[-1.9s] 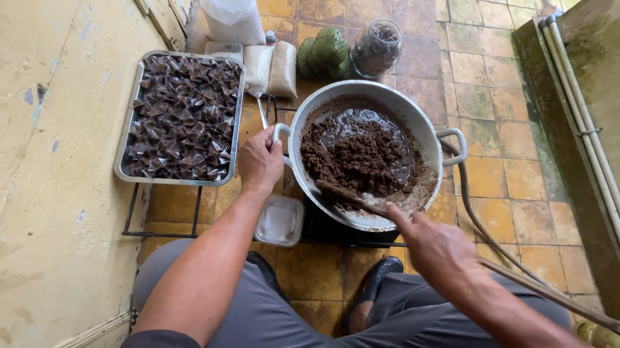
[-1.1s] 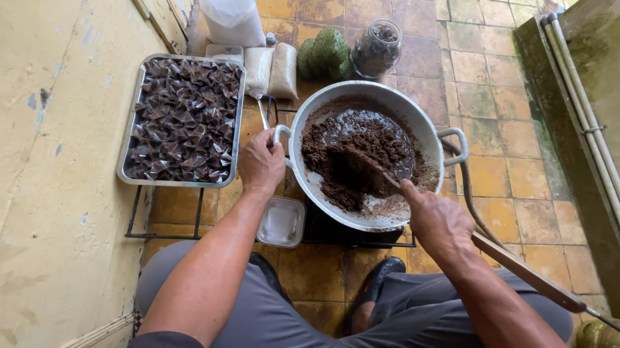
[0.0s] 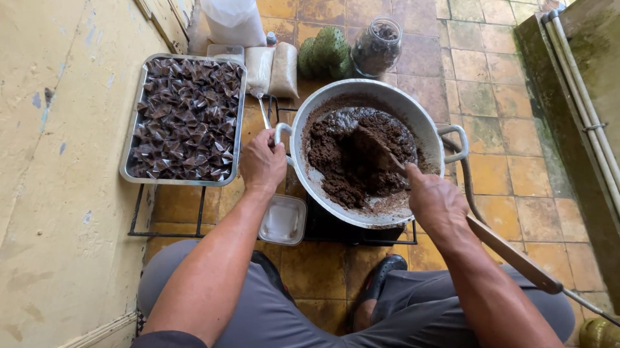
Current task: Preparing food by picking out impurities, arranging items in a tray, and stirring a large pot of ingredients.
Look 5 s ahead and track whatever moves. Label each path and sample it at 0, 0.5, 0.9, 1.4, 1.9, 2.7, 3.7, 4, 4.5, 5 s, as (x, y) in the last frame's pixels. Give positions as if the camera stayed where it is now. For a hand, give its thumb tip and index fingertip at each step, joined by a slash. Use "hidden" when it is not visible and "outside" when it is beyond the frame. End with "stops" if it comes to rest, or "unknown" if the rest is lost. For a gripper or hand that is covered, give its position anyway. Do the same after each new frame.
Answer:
long wooden spatula: (475, 225) (440, 236) (453, 225) (496, 235) (483, 258) (507, 213) (558, 196) (511, 186) (508, 175) (574, 202)
right hand: (423, 190)/(413, 180) (393, 211)/(377, 188) (404, 200)/(395, 187) (437, 200)/(424, 187) (424, 225)/(406, 202) (444, 177)/(442, 166) (482, 181)/(491, 188) (447, 161)/(447, 162) (442, 153)/(436, 151) (483, 177)/(470, 166)

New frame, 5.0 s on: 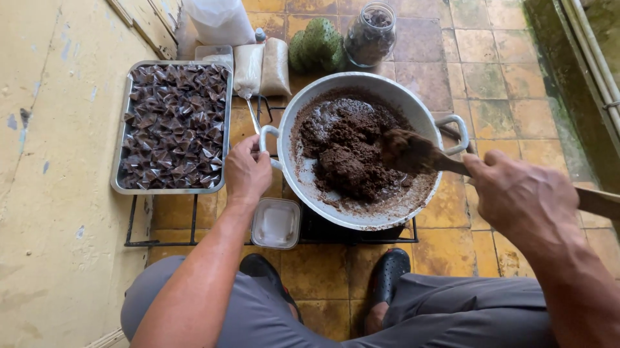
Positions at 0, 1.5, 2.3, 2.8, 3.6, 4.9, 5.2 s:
long wooden spatula: (585, 199) (532, 181) (486, 158) (528, 162) (516, 180) (546, 194) (493, 174)
right hand: (482, 174)/(469, 161) (447, 162)/(432, 155) (415, 145)/(412, 137) (440, 152)/(427, 145) (439, 178)/(435, 175) (459, 175)/(459, 176) (424, 155)/(422, 149)

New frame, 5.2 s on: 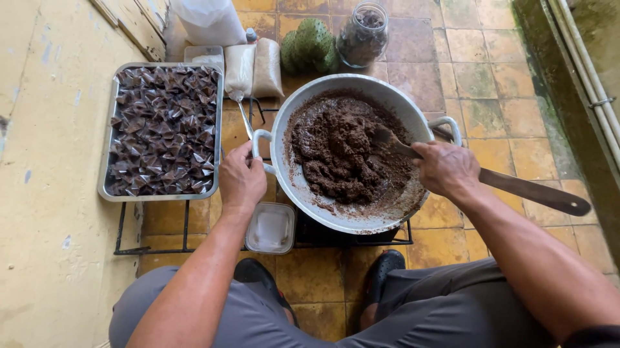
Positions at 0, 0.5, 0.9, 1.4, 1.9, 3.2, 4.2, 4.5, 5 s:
long wooden spatula: (486, 177) (496, 179) (522, 192) (507, 178) (515, 154) (473, 149) (481, 175) (516, 170) (487, 159)
right hand: (419, 159)/(416, 153) (424, 161)/(408, 152) (427, 176)/(412, 166) (440, 162)/(425, 156) (448, 144)/(442, 140) (404, 153)/(390, 153) (421, 160)/(417, 157) (436, 153)/(424, 149) (425, 146)/(414, 142)

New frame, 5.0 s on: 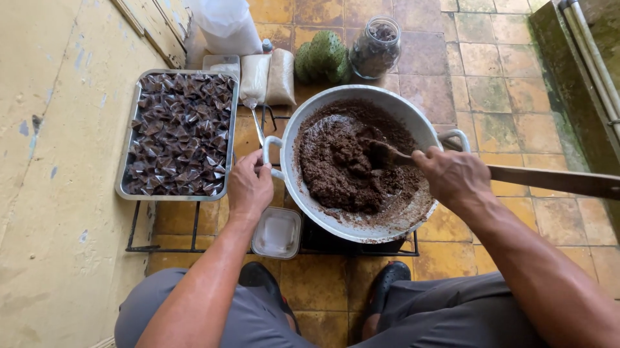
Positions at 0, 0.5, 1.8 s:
long wooden spatula: (497, 173) (516, 189) (475, 190)
right hand: (434, 158)/(423, 154) (446, 181)/(442, 177) (409, 183)/(402, 169)

